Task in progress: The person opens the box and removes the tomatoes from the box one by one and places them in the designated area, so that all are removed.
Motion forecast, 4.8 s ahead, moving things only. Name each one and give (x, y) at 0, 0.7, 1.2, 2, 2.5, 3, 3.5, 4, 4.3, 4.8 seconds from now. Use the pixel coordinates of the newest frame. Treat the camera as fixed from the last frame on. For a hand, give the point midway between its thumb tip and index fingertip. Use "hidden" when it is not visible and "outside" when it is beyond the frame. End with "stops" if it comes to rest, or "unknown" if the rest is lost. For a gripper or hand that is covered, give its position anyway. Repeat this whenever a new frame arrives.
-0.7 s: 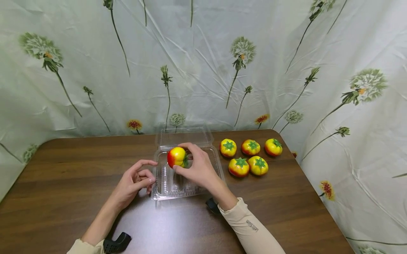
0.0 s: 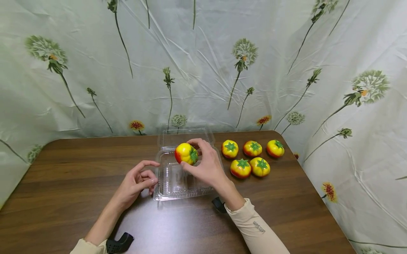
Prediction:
yellow and red tomato: (186, 154) (193, 152) (205, 148) (226, 147) (238, 147) (252, 147) (273, 149) (287, 153) (287, 156) (282, 163)
right hand: (183, 154) (187, 152) (200, 148) (221, 145) (235, 146) (249, 146) (270, 147) (285, 151) (284, 154) (279, 162)

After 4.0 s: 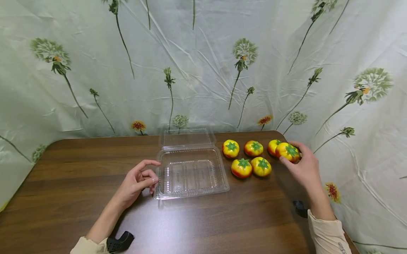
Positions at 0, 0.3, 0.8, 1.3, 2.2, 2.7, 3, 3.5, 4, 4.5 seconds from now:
yellow and red tomato: (287, 152) (288, 156) (283, 163) stops
right hand: (286, 150) (285, 153) (280, 162) (280, 165) (283, 160) (280, 151) (275, 150) (263, 152) (252, 154) (241, 154)

